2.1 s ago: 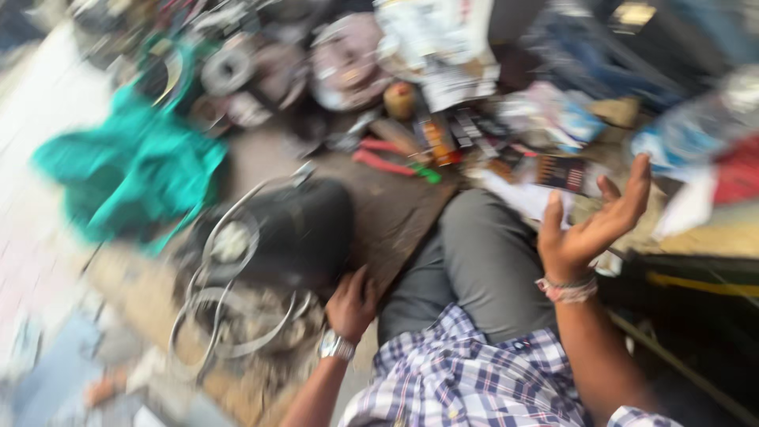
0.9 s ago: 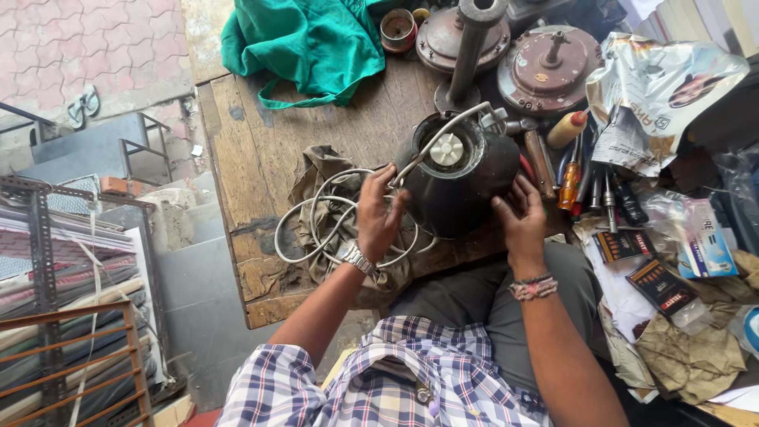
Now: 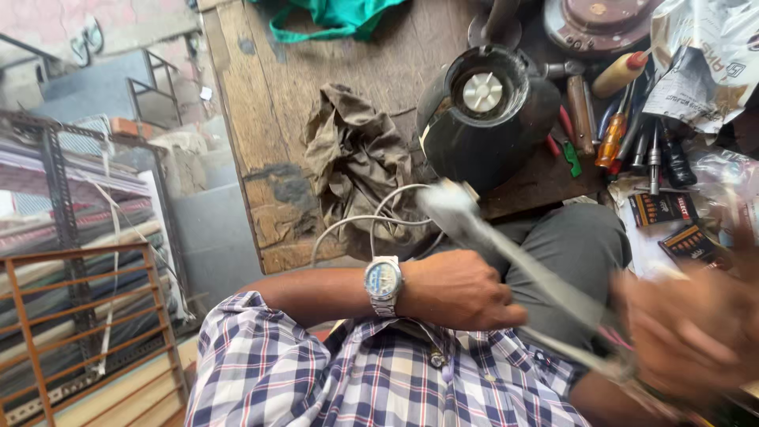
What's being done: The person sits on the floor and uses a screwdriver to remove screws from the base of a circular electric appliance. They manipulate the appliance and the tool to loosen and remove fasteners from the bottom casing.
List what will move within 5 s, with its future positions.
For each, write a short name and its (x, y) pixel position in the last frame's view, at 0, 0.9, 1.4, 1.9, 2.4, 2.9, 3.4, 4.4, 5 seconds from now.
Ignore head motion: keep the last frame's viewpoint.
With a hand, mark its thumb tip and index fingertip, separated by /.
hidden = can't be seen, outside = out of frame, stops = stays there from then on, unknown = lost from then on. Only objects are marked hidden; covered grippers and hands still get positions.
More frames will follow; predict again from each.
black mixer grinder base with cream underside: (489, 119) (478, 122) (477, 118) (507, 81) (553, 154) (507, 122) (521, 69) (534, 73) (521, 76)
grey power cord with plug: (397, 225) (475, 233) stops
left hand: (502, 317)/(497, 308) (403, 70)/(409, 54) (422, 60)/(430, 84) (370, 17)/outside (482, 80)/(489, 63) (461, 108)/(454, 52) (502, 76)/(492, 19) (561, 192)/(588, 136) (517, 190)/(549, 118)
right hand: outside/(693, 290) (529, 141)/(550, 125) (570, 134)/(533, 123) (703, 119)/(632, 44) (667, 197)/(659, 135) (575, 220)/(555, 183) (606, 172)/(624, 159) (608, 151)/(626, 139) (677, 182)/(694, 172)

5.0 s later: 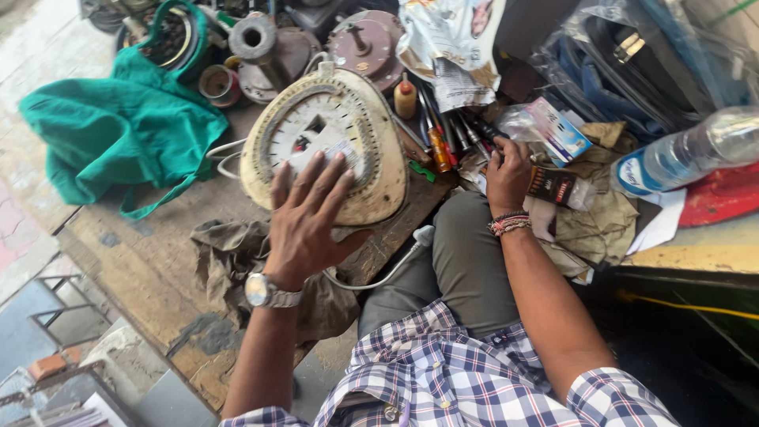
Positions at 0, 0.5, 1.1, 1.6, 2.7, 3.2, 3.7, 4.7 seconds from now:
black-handled screwdriver: (490, 135) (489, 131) (544, 107) (459, 197) (529, 188) (488, 213) (438, 227) (467, 175)
left hand: (373, 232)/(351, 173) (353, 236)/(343, 176) (366, 229)/(353, 170) (368, 240)/(359, 181) (363, 239)/(353, 179) (371, 244)/(358, 189) (360, 244)/(355, 185) (368, 240)/(356, 192)
right hand: (492, 146)/(495, 133) (485, 138)/(500, 117) (548, 109)/(582, 66) (450, 219)/(480, 140) (504, 201)/(584, 158) (474, 234)/(524, 176) (436, 247)/(462, 202) (445, 198)/(480, 137)

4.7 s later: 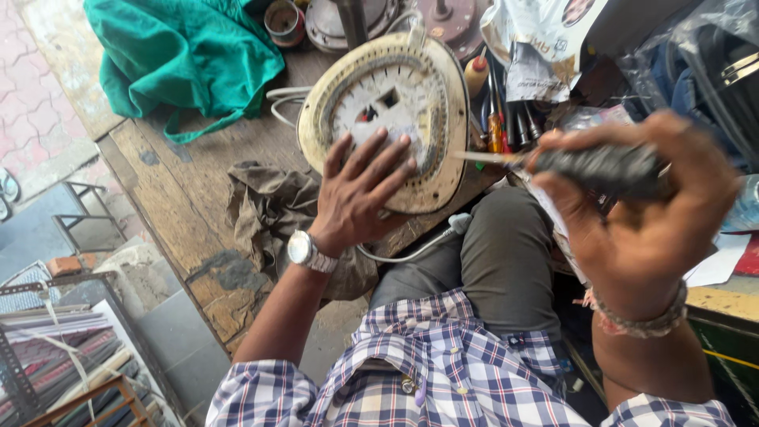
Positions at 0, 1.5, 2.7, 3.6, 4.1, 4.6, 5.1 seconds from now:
black mixer grinder base with cream underside: (383, 123) (428, 155) (416, 180) (414, 175) (429, 151) (389, 118) (379, 119)
black-handled screwdriver: (581, 166) (535, 199) (515, 152) (511, 136) outside outside (516, 69)
left hand: (411, 215)/(415, 163) (447, 229)/(459, 205) (433, 249)/(445, 234) (432, 244)/(441, 230) (433, 224)/(450, 205) (405, 208)/(417, 155) (380, 157)/(371, 106)
right hand: (536, 186)/(612, 126) (535, 191)/(613, 164) (497, 156)/(566, 102) (483, 144)/(544, 100) (490, 26)/outside outside unknown

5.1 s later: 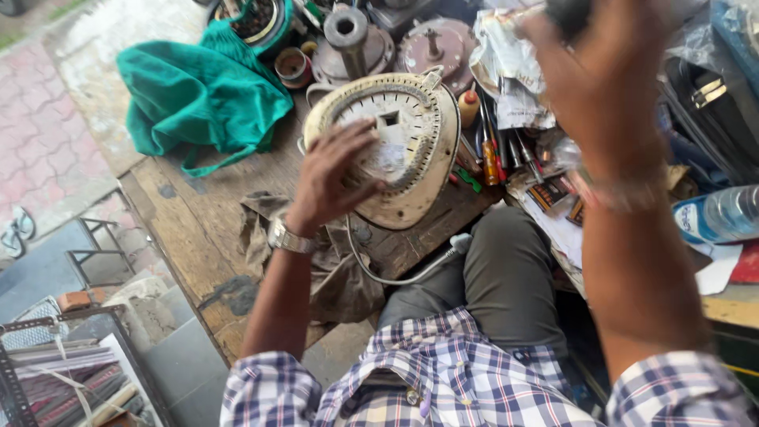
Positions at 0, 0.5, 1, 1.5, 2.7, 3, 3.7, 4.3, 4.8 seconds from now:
black mixer grinder base with cream underside: (382, 148) (393, 156) (413, 158) (411, 154) (412, 148) (412, 155) stops
black-handled screwdriver: (498, 101) (545, 163) (551, 173) stops
orange-handled screwdriver: (490, 160) (490, 160) (489, 157) (556, 122) (525, 177) (520, 163) (543, 143) (511, 176) (510, 175)
left hand: (383, 182)/(374, 137) (370, 151)/(338, 104) (394, 180)/(382, 144) (400, 236)/(409, 163) (401, 227)/(410, 156) (400, 227)/(409, 158) (398, 227)/(408, 157) (471, 207)/(479, 168) (476, 203)/(489, 189)

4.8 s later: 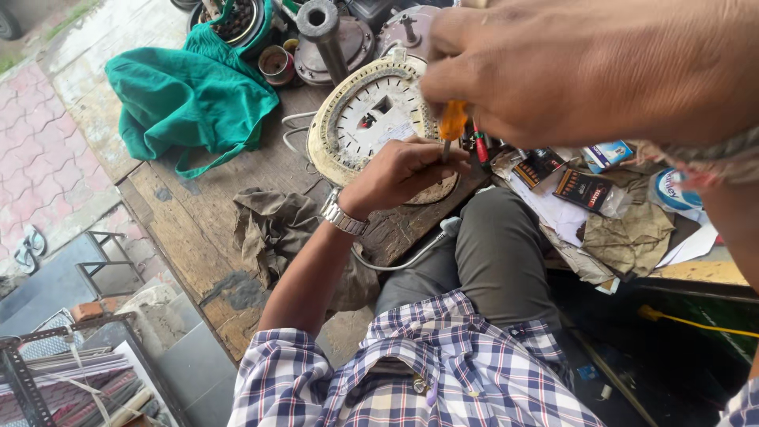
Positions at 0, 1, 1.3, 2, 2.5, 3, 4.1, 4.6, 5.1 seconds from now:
orange-handled screwdriver: (452, 119) (454, 116) (446, 90) (511, 5) (471, 0) (460, 16) (464, 28) (463, 17) (465, 12)
left hand: (453, 175)/(465, 160) (457, 174)/(444, 163) (457, 173)/(441, 162) (420, 117)/(419, 85) (421, 125)/(422, 92) (420, 127)/(421, 93) (463, 84)/(468, 75) (460, 87)/(447, 81) (466, 87)/(472, 66)
right hand: (455, 132)/(424, 100) (455, 95)/(465, 54) (435, 114)/(438, 43) (512, 6)/(517, 4) (447, 16)/outside outside outside outside (459, 15)/(436, 25)

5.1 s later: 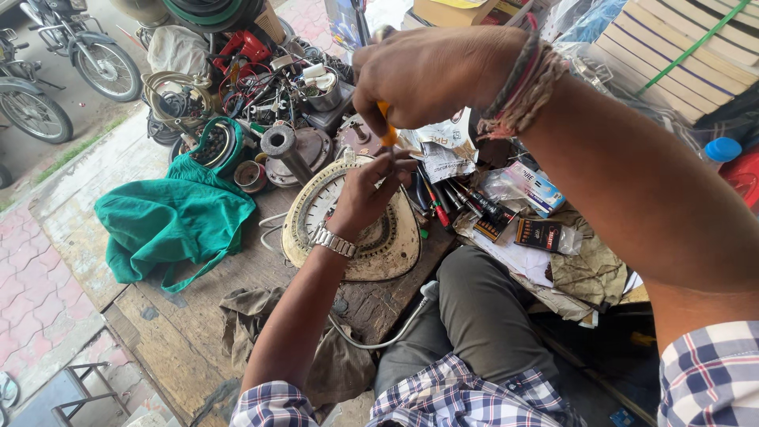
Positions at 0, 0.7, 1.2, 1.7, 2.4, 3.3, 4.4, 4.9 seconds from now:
black mixer grinder base with cream underside: (350, 221) (351, 219) (357, 226) (360, 233) (363, 226) (352, 228) stops
orange-handled screwdriver: (387, 128) (391, 131) (399, 97) (429, 104) (409, 141) (397, 163) (408, 148) (422, 107)
left hand: (407, 175)/(409, 158) (414, 187)/(403, 178) (402, 222)/(398, 185) (364, 166)/(330, 198) (354, 167)/(326, 199) (409, 201)/(416, 192) (419, 217)/(405, 199) (400, 195)/(405, 189)
right hand: (382, 131)/(368, 139) (389, 124)/(377, 102) (383, 109)/(386, 59) (435, 92)/(438, 88) (392, 152)/(397, 107) (346, 136)/(394, 102) (401, 148)/(381, 123) (398, 122)/(406, 61)

